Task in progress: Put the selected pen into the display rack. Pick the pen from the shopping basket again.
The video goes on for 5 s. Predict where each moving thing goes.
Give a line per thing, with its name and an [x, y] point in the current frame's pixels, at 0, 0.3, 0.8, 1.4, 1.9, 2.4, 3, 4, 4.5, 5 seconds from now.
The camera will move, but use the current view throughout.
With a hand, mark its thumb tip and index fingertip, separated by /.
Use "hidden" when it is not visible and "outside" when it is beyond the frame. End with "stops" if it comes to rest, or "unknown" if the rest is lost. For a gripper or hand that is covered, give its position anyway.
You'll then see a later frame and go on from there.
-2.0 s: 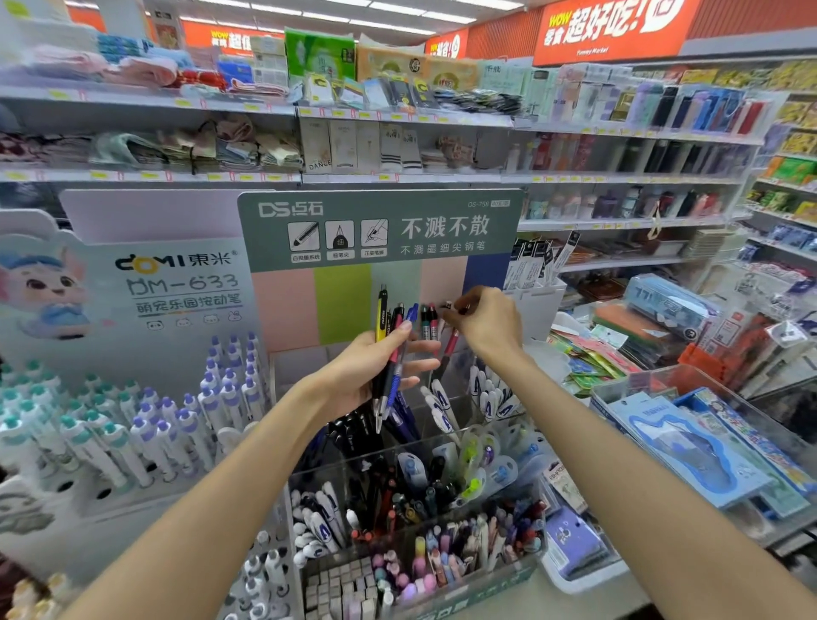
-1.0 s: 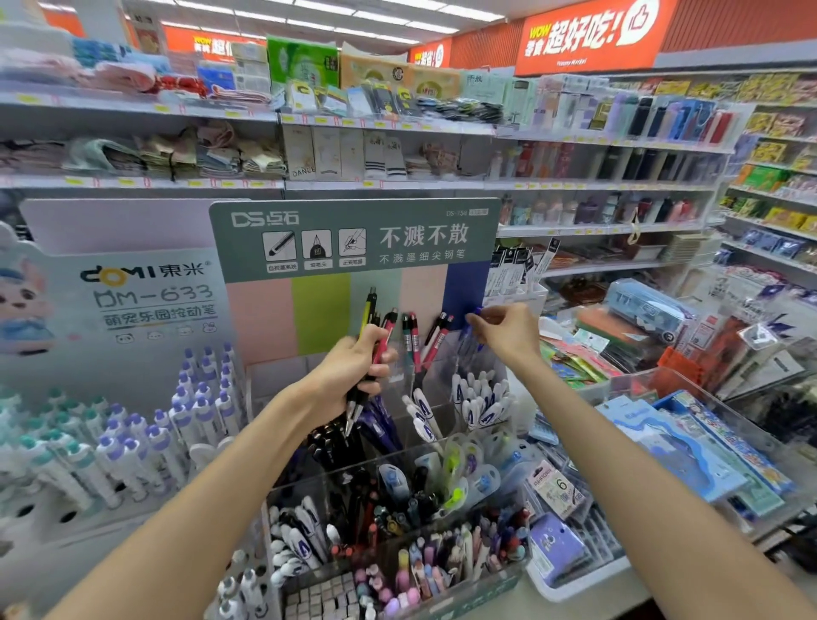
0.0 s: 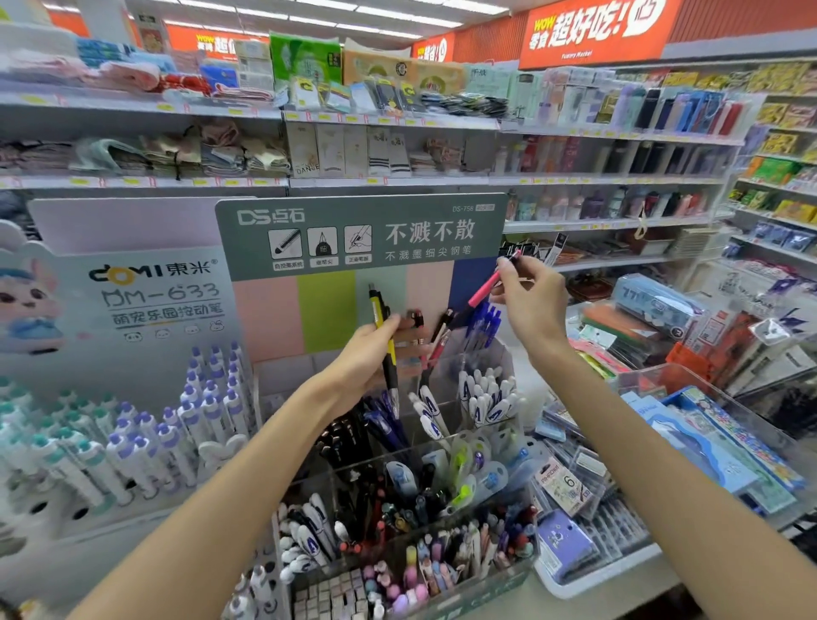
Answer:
pink and black pen: [483, 291] [436, 337] [436, 341] [436, 341] [436, 341] hidden hidden hidden hidden hidden
yellow and black pen: [379, 325] [367, 327] [393, 339] [472, 314] [446, 342] [447, 348] hidden hidden hidden hidden
yellow and black pen: [387, 348] [369, 348] [380, 342] [397, 330] [407, 313] [432, 351] hidden hidden hidden hidden
left hand: [401, 314]/[424, 326] [389, 311]/[401, 325] [395, 326]/[398, 338] [408, 304]/[410, 307] [423, 311]/[386, 226] [448, 313]/[452, 293] [504, 348]/[512, 327] outside outside outside
right hand: [506, 259]/[495, 266] [440, 317]/[438, 321] [422, 294]/[420, 306] [485, 284]/[500, 286] [445, 320]/[459, 316] [457, 331]/[463, 326] [550, 410]/[547, 399] outside outside outside

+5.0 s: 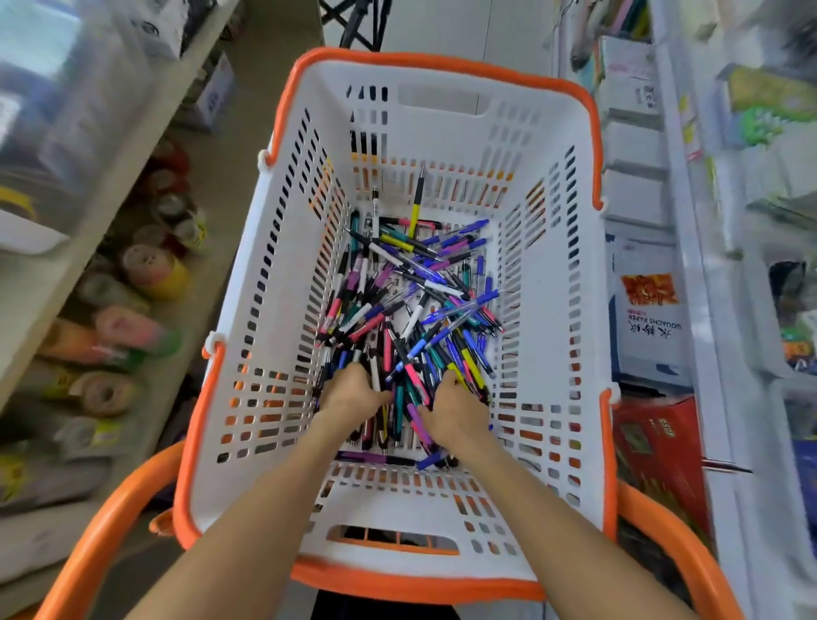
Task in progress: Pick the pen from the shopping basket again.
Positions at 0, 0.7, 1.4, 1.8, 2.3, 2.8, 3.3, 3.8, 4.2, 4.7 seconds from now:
white and black pen: hidden hidden [399, 317] [387, 314] [399, 313] [404, 322] [412, 289] [414, 316] [406, 272] [428, 327]
pink and black pen: hidden [438, 355] [433, 312] [436, 307] [418, 317] [410, 346] [402, 347] [385, 321] [346, 282] [374, 312]
purple and black pen: hidden hidden hidden [401, 320] [399, 324] [397, 329] [396, 333] [380, 300] [333, 270] [367, 294]
white and black pen: hidden [440, 413] [402, 372] [397, 362] [394, 367] [390, 374] [388, 374] [389, 353] [364, 315] [382, 343]
left hand: [394, 392]/[373, 399] [397, 364]/[404, 386] [424, 350]/[426, 375] [417, 340]/[419, 370] [408, 351]/[417, 367] [419, 352]/[441, 364] [419, 355]/[440, 353] [407, 325]/[421, 322] [366, 292]/[376, 286] [399, 319]/[410, 320]
right hand: [413, 401]/[447, 376] [417, 382]/[422, 380] [400, 341]/[398, 342] [406, 339]/[403, 337] [428, 272]/[418, 277] [411, 323]/[407, 293] [430, 247]/[424, 264] [404, 278]/[414, 286] [432, 249]/[429, 253] [432, 295]/[442, 301]

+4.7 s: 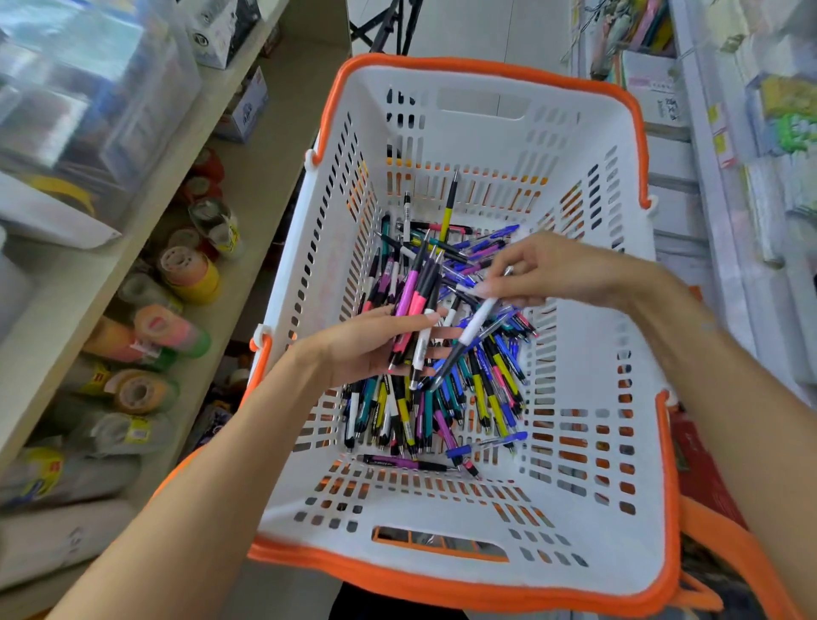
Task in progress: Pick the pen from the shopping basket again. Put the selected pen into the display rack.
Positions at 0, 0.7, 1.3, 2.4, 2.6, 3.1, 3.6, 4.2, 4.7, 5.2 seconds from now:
white and black pen: [472, 326] [451, 387] [415, 366] [424, 302] [428, 289] [437, 384] hidden hidden hidden hidden
pink and black pen: [415, 311] [444, 353] [471, 263] [424, 293] [416, 289] [422, 380] outside hidden hidden hidden
purple and black pen: [408, 293] [442, 339] [465, 259] [429, 308] [413, 297] [411, 374] outside hidden hidden hidden
white and black pen: [423, 343] [438, 368] [462, 284] [406, 299] [418, 300] [396, 377] outside hidden hidden hidden
left hand: [442, 318]/[450, 320] [466, 380]/[472, 390] [447, 355]/[451, 367] [424, 267]/[439, 272] [440, 276]/[456, 280] [443, 349]/[467, 359] outside/[21, 549] unknown
right hand: [478, 293]/[487, 300] [453, 345]/[430, 338] [484, 244]/[479, 247] [480, 316]/[451, 321] [485, 296]/[440, 311] [395, 321]/[417, 347] outside unknown

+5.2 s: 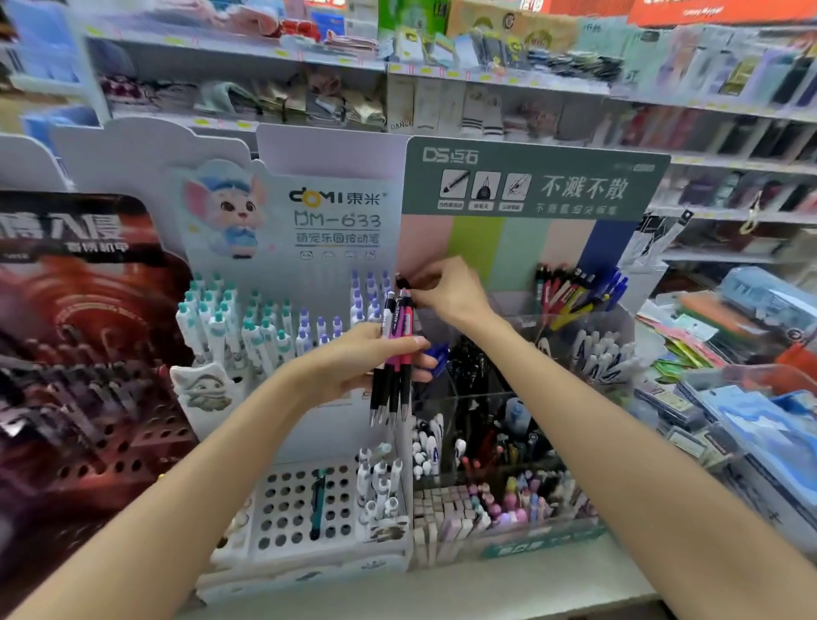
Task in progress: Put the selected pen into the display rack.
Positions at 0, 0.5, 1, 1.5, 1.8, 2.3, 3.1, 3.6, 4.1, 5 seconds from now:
pink and black pen: [407, 339] [418, 336] [439, 278] [416, 308] stops
pink and black pen: [394, 348] [411, 345] [390, 347] [384, 350] [421, 339] [439, 296] [429, 305] [421, 312] stops
purple and black pen: [398, 339] [404, 336] [380, 338] [372, 343] [411, 338] [380, 334] [410, 305] [459, 262] [434, 300] [429, 292]
white and black pen: [384, 348] [395, 340] [371, 338] [365, 345] [399, 343] [372, 338] [396, 320] [374, 283] [397, 259] [415, 299]
left hand: [428, 338]/[432, 353] [434, 322]/[451, 333] [412, 324]/[424, 332] [410, 333]/[427, 335] [444, 323]/[462, 339] [417, 307]/[410, 332] [420, 297]/[440, 310] [384, 254]/[400, 250] [401, 235]/[372, 206] [548, 346]/[551, 328]
right hand: [403, 291]/[410, 285] [412, 297]/[413, 306] [442, 260]/[452, 248] [407, 280]/[420, 281] [431, 299]/[426, 301] [438, 268]/[445, 264] [416, 278]/[418, 282] [468, 241]/[464, 238] [424, 292]/[434, 286] [606, 402]/[591, 394]

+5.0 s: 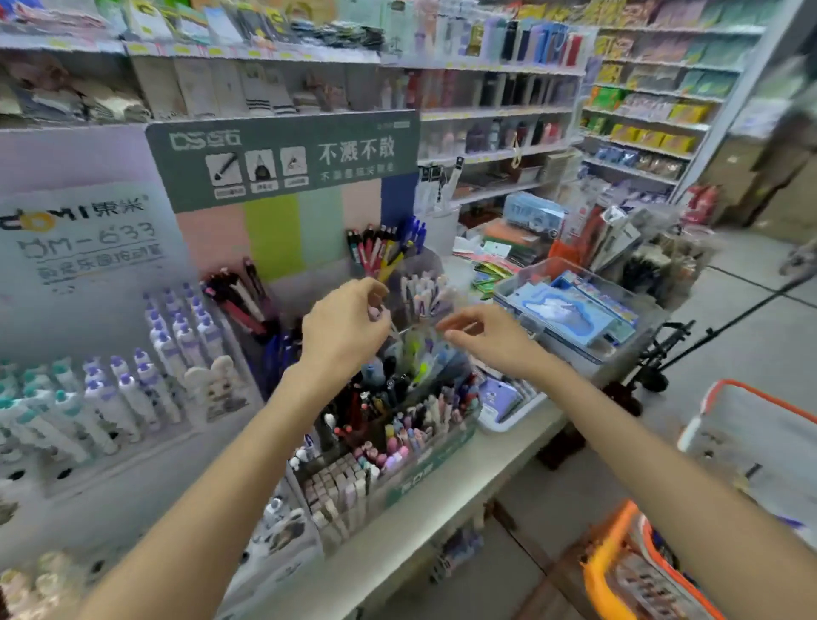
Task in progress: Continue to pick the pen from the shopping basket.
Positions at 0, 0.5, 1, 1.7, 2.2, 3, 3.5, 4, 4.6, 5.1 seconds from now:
bunch of black, white and yellow pens: hidden hidden hidden [694, 584] [694, 584] [695, 593] [769, 592] [760, 608] [779, 588] [786, 587]
yellow and black pen: hidden hidden hidden hidden hidden hidden [783, 614] outside [779, 602] [779, 619]
left hand: [385, 302]/[385, 286] [708, 459]/[697, 441] [711, 545]/[714, 549] [706, 599]/[652, 537] [708, 612]/[655, 544] [707, 598]/[683, 599] [816, 609]/[790, 616] outside/[732, 606] outside/[782, 613] outside/[814, 612]
right hand: [445, 333]/[434, 331] [767, 505]/[752, 501] outside [734, 596]/[725, 597] [737, 601]/[725, 594] [743, 610]/[730, 606] [803, 545]/[774, 544] [788, 558]/[759, 562] [813, 582]/[798, 568] [801, 573]/[797, 572]

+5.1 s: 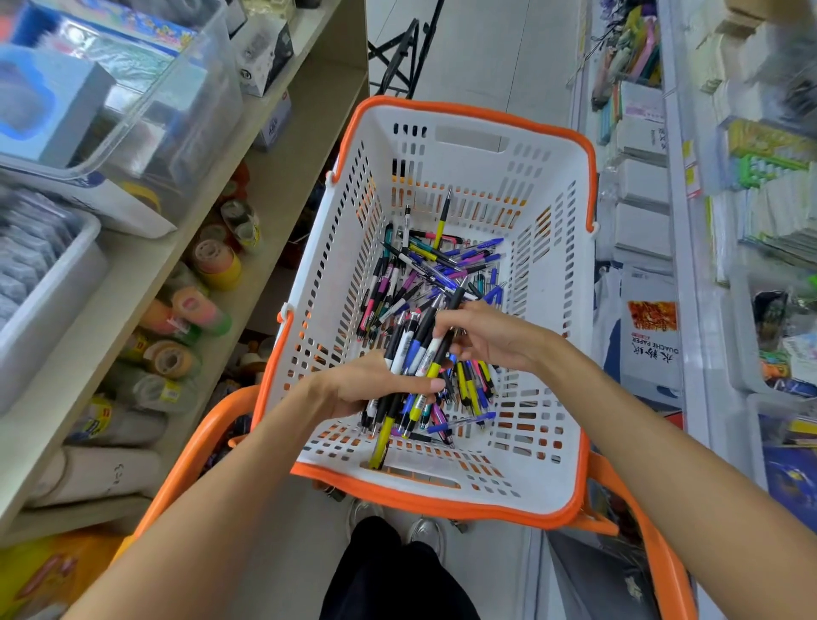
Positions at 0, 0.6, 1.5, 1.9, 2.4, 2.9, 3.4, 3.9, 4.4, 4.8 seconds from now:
bunch of black, white and yellow pens: [411, 368] [407, 397] [408, 330] [416, 309] [396, 310] [418, 274] [394, 289] [376, 299] [374, 300] [392, 299]
yellow and black pen: [384, 437] [383, 456] [381, 435] [381, 435] [381, 435] [381, 435] [381, 435] [385, 421] [442, 264] [416, 287]
left hand: [452, 390]/[448, 368] [429, 421]/[425, 414] [444, 311]/[421, 349] [438, 282]/[409, 316] [417, 309]/[423, 312] [433, 256]/[440, 284] [405, 272]/[413, 283] [396, 281]/[398, 300] [396, 283]/[408, 301] [414, 280]/[433, 285]
right hand: [427, 338]/[426, 336] [407, 372]/[413, 373] [428, 298]/[431, 313] [445, 276]/[442, 288] [499, 253]/[495, 264] [447, 266]/[448, 271] [419, 356]/[430, 338] [374, 411]/[387, 422] [470, 267]/[471, 265] [424, 295]/[428, 296]

